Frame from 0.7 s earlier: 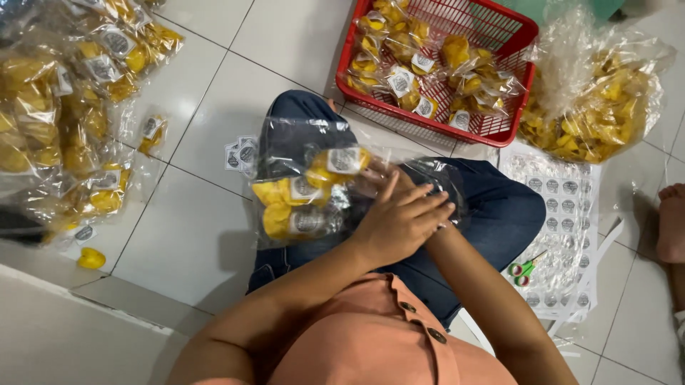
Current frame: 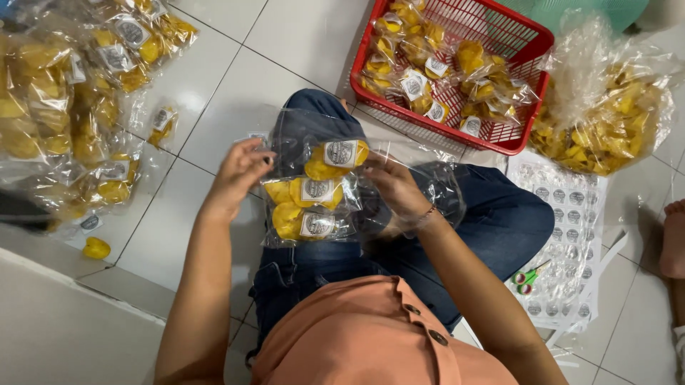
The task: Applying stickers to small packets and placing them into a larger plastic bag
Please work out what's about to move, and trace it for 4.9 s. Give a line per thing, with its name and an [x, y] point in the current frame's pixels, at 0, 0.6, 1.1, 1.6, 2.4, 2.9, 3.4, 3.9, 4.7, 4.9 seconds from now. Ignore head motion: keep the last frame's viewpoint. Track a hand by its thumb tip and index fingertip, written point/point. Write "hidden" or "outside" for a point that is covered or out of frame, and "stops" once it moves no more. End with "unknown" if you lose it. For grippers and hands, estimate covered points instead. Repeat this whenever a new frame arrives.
small labeled packet of yellow chips: [336, 157] [295, 178] [290, 172] [290, 168] [291, 162] stops
small labeled packet of yellow chips: [505, 104] [505, 104] [505, 104] [505, 104] [513, 107] [514, 101] [522, 157] [461, 209] [393, 190] [402, 185]
left hand: [270, 159]/[258, 138] [291, 170]/[294, 147] [287, 177]/[284, 153] [289, 172]/[284, 149] [286, 163]/[286, 142] [290, 160]/[289, 138] [287, 162]/[286, 141] [287, 167]/[286, 144] [349, 171]/[331, 116] [413, 208]/[416, 169]
right hand: [364, 173]/[359, 157] [326, 189]/[325, 173] [328, 178]/[330, 167] [405, 202]/[397, 192] [491, 126]/[505, 109] [521, 119]/[516, 127] [540, 174]/[548, 169] [486, 220]/[491, 221] [427, 199]/[418, 193] [421, 196]/[416, 194]

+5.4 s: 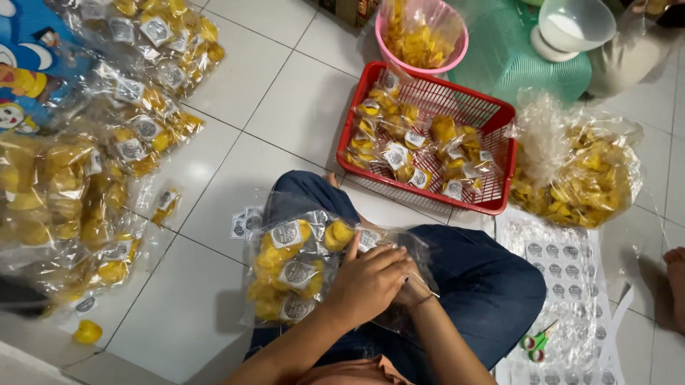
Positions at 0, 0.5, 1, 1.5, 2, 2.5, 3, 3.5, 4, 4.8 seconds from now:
large clear plastic bag of packets: [332, 267] [322, 270] [316, 265] [317, 265] [336, 268] [339, 260] [346, 260] [346, 264] [344, 261] [352, 271]
small labeled packet of yellow chips: [283, 237] [283, 237] [283, 237] [283, 237] [289, 248] [291, 244] [295, 242] [295, 245] [294, 244] [304, 249]
small labeled packet of yellow chips: [356, 238] [330, 235] [298, 223] [291, 222] [297, 218] [302, 213] [310, 209] [310, 213] [308, 213] [314, 221]
small labeled packet of yellow chips: [479, 157] [479, 157] [479, 157] [479, 157] [479, 157] [479, 157] [479, 157] [479, 157] [491, 167] [523, 248]
left hand: [402, 276]/[412, 264] [409, 288]/[416, 271] [406, 297]/[421, 279] [380, 291]/[379, 253] [268, 222]/[253, 200] [273, 219]/[271, 199] [273, 212]/[274, 197] [273, 216]/[273, 200] [273, 218]/[274, 201] [299, 215]/[288, 187]
right hand: [393, 231]/[377, 235] [337, 233]/[335, 236] [329, 236]/[344, 233] [330, 249]/[345, 233] [428, 270]/[419, 262] [491, 202]/[490, 197] [490, 172]/[493, 166] [500, 171]/[494, 166] [512, 176]/[510, 183] [542, 268]/[559, 263]

